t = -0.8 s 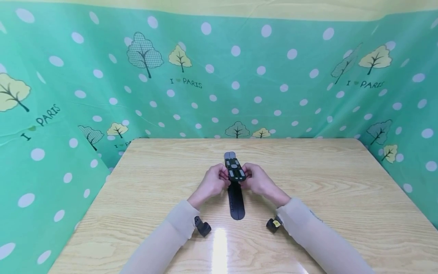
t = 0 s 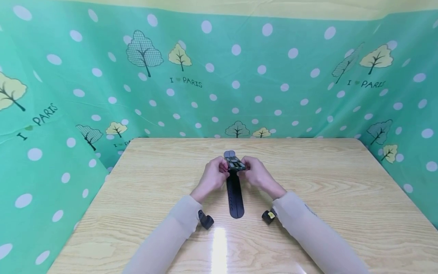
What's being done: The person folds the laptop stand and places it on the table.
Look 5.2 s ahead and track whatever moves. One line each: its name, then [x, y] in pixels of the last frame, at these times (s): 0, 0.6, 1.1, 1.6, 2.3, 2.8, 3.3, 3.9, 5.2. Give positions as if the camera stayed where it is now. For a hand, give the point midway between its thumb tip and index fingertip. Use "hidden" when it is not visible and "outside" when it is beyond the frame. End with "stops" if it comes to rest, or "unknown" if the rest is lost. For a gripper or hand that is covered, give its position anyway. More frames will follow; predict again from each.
left hand: [224, 173] [225, 170] [224, 169] [225, 169] [226, 171] [225, 170] [226, 171] [227, 179] [226, 186]
right hand: [238, 173] [238, 171] [238, 170] [239, 170] [240, 168] [239, 167] [238, 169] [237, 177] [236, 184]

